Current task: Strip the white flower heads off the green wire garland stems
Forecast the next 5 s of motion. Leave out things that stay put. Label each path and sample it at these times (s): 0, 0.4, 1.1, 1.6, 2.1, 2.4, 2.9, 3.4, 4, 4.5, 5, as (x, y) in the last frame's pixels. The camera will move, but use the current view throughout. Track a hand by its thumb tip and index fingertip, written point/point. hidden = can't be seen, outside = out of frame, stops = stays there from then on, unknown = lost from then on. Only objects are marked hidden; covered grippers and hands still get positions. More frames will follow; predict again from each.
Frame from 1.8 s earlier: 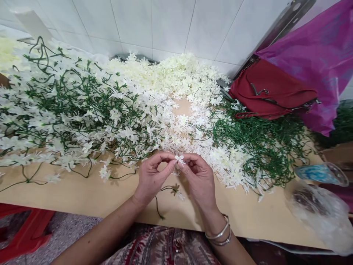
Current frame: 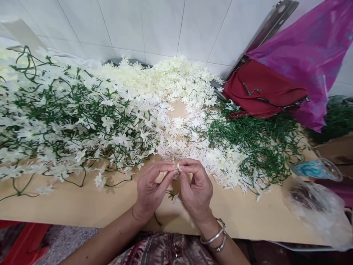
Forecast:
green wire stem with a white blossom: (156, 212) (156, 212) (173, 193) (166, 191) (166, 192) (166, 191) (165, 194) stops
small white flower head: (178, 167) (184, 161) (192, 158) (180, 173) (179, 177) (179, 177) (175, 177) (175, 176) (174, 176) (176, 172) (177, 173)
left hand: (174, 171)/(176, 170) (163, 189)/(169, 186) (171, 204)/(172, 207) (171, 174)/(171, 176) (171, 175)/(172, 176) (172, 176)/(172, 178) (170, 177)/(171, 180) (170, 176)/(171, 179) (171, 176)/(171, 180) (170, 175)/(171, 176) (170, 175)/(171, 174)
right hand: (182, 169)/(179, 170) (187, 164)/(186, 164) (192, 158)/(192, 156) (181, 173)/(180, 172) (179, 176)/(179, 174) (180, 175)/(179, 175) (175, 176)/(177, 176) (173, 173)/(176, 174) (174, 173)/(176, 175) (177, 170)/(177, 170) (177, 174)/(176, 168)

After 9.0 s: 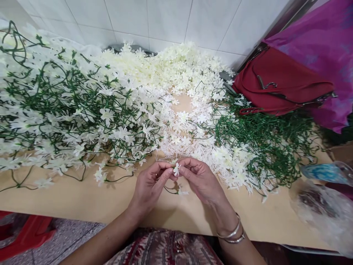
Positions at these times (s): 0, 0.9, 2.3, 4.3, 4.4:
right hand: (177, 168)/(178, 169) (177, 171)/(179, 169) (186, 166)/(185, 167) (198, 157)/(197, 156) (196, 158)/(194, 156)

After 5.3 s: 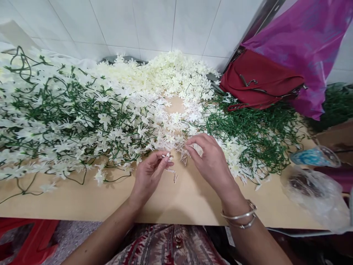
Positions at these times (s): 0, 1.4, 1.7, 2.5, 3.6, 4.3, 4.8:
small white flower head: (168, 157) (171, 160) (169, 160) (170, 153) (188, 141) (208, 136) (209, 137)
small white plastic stamen pin: hidden hidden hidden (181, 134) (190, 140) hidden hidden
left hand: (168, 158)/(168, 156) (170, 160)/(169, 158) (169, 159)/(168, 158) (172, 152)/(167, 153) (184, 143)/(184, 142) (178, 140)/(180, 134) (185, 140)/(186, 135)
right hand: (187, 145)/(184, 146) (204, 121)/(210, 113) (179, 142)/(177, 141) (185, 135)/(185, 135) (191, 143)/(195, 135) (207, 136)/(212, 138) (208, 137)/(214, 141)

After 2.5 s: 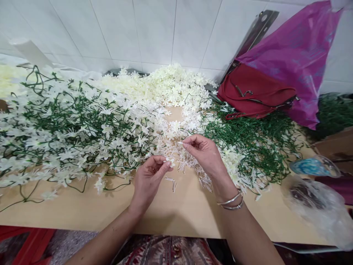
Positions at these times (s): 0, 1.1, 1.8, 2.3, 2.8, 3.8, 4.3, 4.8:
small white flower head: (170, 162) (187, 149) (206, 145) (207, 146) (211, 144) (204, 148) (190, 158) (183, 162)
thin green wire stem: hidden hidden (189, 142) (189, 142) (192, 139) (182, 157) (172, 169) (171, 176)
small white plastic stamen pin: (180, 143) (189, 149) hidden hidden hidden hidden hidden hidden
left hand: (171, 161)/(166, 161) (183, 152)/(183, 151) (178, 149)/(180, 143) (185, 148)/(186, 144) (187, 139)/(188, 141) (184, 148)/(184, 150) (174, 161)/(175, 160) (179, 162)/(178, 162)
right hand: (184, 144)/(184, 143) (190, 152)/(194, 144) (206, 145)/(210, 148) (206, 147)/(212, 150) (210, 146)/(212, 144) (204, 148)/(206, 148) (190, 156)/(189, 154) (184, 162)/(184, 161)

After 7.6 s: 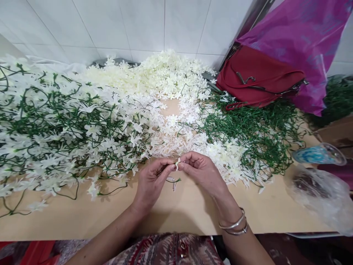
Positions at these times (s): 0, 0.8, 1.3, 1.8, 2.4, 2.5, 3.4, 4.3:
small white flower head: (178, 163) (179, 163) (177, 165) (178, 165) (163, 179) (164, 179) (171, 182) (176, 188)
thin green wire stem: (167, 179) (169, 180) (168, 179) (170, 179) (153, 193) (153, 196) (161, 187) (162, 201)
left hand: (174, 166)/(174, 165) (174, 166)/(175, 164) (173, 167)/(174, 170) (173, 166)/(174, 168) (158, 177)/(157, 176) (159, 178)/(159, 177) (165, 184)/(166, 182) (166, 185)/(175, 183)
right hand: (177, 165)/(180, 163) (178, 164)/(181, 165) (178, 165)/(181, 166) (176, 163)/(179, 165) (183, 174)/(179, 179) (186, 170)/(183, 174) (191, 167)/(188, 168) (192, 143)/(191, 148)

